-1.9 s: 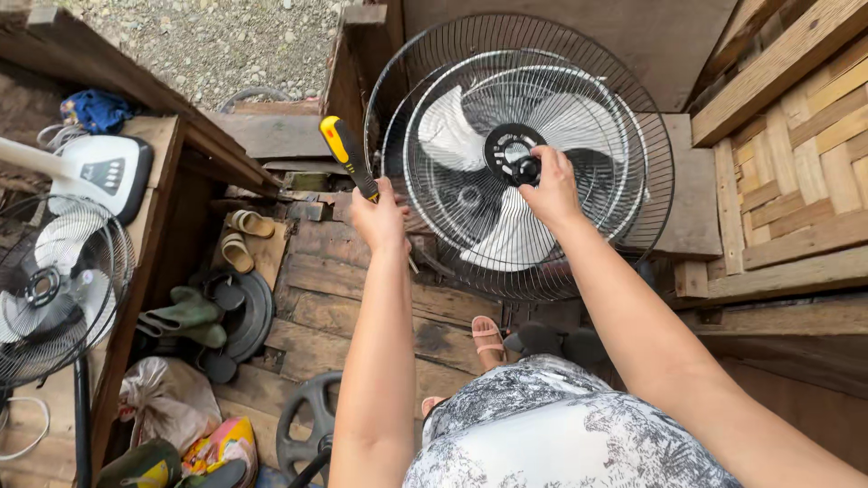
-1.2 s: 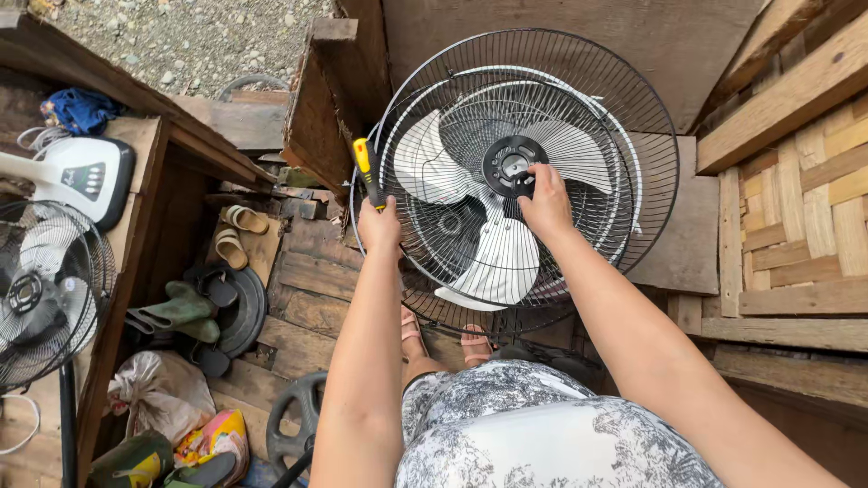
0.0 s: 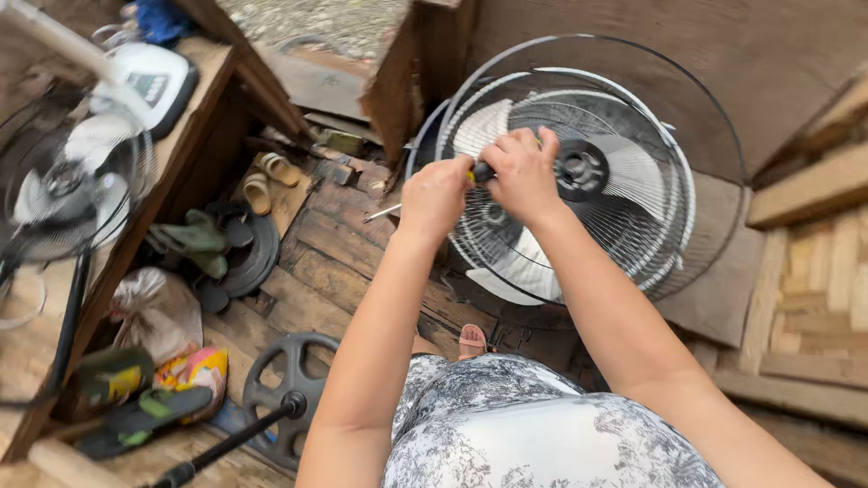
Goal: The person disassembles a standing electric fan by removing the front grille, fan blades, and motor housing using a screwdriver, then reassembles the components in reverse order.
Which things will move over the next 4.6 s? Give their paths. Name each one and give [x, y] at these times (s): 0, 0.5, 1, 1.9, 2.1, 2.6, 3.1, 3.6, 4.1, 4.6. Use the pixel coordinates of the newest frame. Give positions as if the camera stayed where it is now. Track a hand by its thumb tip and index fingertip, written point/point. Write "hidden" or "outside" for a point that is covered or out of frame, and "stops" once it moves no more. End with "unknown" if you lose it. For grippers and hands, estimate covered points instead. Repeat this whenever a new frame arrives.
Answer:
yellow and black screwdriver: [468, 178] [352, 253] [162, 364] [91, 363] [86, 366] [73, 358] [70, 367] [61, 389] stops
black wire rear fan grille: [64, 178] [64, 178] [64, 178] [64, 178] [64, 178] [64, 178] [64, 178] [75, 246] [70, 223] [46, 225]
left hand: [464, 181]/[467, 173] [287, 267]/[292, 273] [165, 379]/[172, 371] [100, 356]/[118, 341] [107, 357]/[118, 355] [99, 346]/[108, 348] [123, 355]/[114, 354] [107, 329]/[111, 337] [59, 301]/[70, 323] [33, 316]/[18, 318]
right hand: [497, 177]/[489, 160] [392, 227]/[394, 213] [225, 352]/[238, 331] [88, 367]/[70, 354] [92, 348]/[83, 339] [80, 315]/[75, 306] [102, 286]/[96, 275] [150, 231]/[129, 207] [169, 194]/[177, 182] [163, 197]/[164, 185]

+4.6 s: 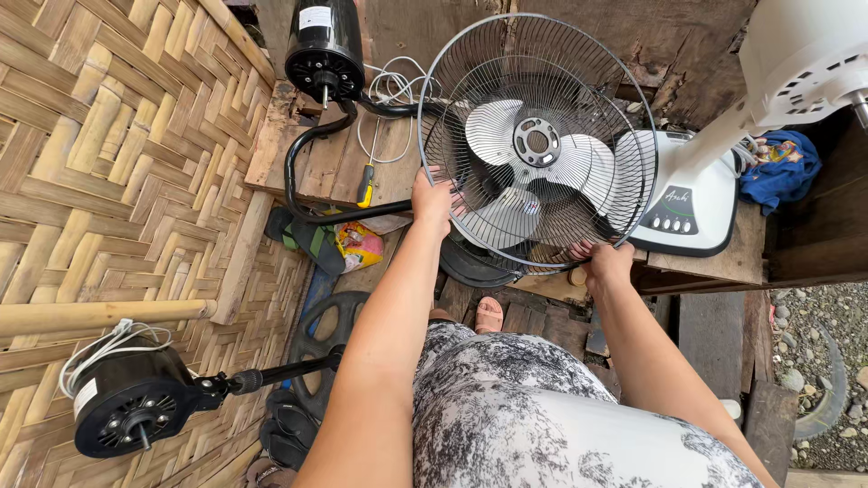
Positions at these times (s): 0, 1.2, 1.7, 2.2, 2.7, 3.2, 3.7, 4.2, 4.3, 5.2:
black wire rear fan grille: [537, 141] [354, 112] [359, 91] [356, 85] [362, 82] [355, 76] [349, 74] [365, 76] [356, 73] [347, 69]
left hand: [445, 185]/[440, 168] [252, 183]/[251, 178] [238, 149]/[252, 158] [224, 129]/[237, 139] [220, 106]/[223, 120] [208, 106]/[211, 110] [208, 106]/[175, 114] [346, 110]/[325, 57] [335, 100]/[333, 60] [340, 88]/[322, 48]
right hand: [596, 245]/[608, 236] [478, 148]/[470, 113] [462, 138]/[458, 106] [454, 127]/[458, 107] [478, 82]/[467, 112] [475, 72]/[465, 101] [454, 67]/[457, 103] [466, 76]/[464, 104] [465, 83]/[464, 105] [366, 187]/[364, 180]

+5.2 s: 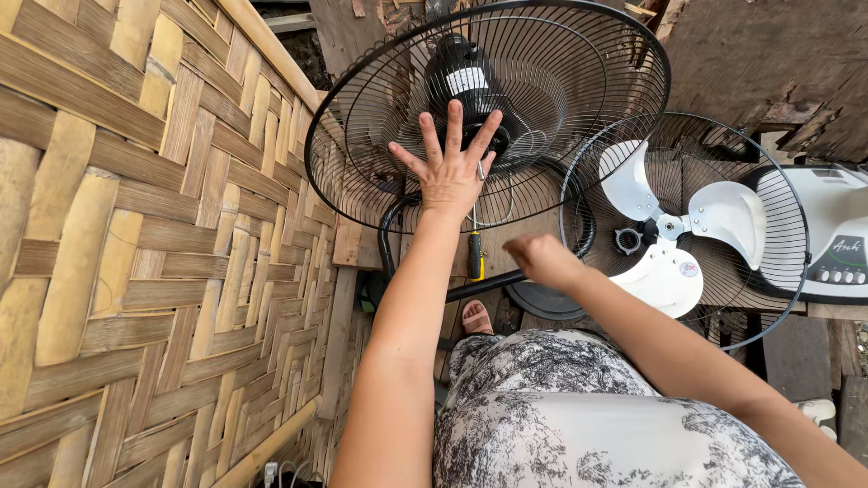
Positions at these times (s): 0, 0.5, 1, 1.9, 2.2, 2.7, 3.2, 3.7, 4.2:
black wire rear fan grille: [486, 125] [477, 146] [465, 128] [481, 120] stops
black fan motor on tubular stand: [468, 98] [459, 116] [448, 102] [472, 100] stops
black plastic lock nut: [628, 240] [628, 240] [628, 240] [628, 240] [628, 240] [620, 229] [526, 198] [479, 196] [489, 147]
left hand: [494, 153]/[498, 118] [484, 167]/[484, 140] [461, 168]/[461, 111] [595, 241]/[599, 235] [628, 251]/[631, 248] [625, 255]/[629, 242] [507, 202]/[501, 195] [473, 196]/[481, 194] [468, 160]/[468, 146]
right hand: [513, 256]/[505, 246] [523, 293]/[511, 265] [520, 302]/[514, 269] [652, 257]/[651, 251] [658, 270]/[660, 259] [667, 264]/[674, 247] [550, 213]/[544, 190] [476, 223]/[482, 177] [482, 170]/[503, 131]

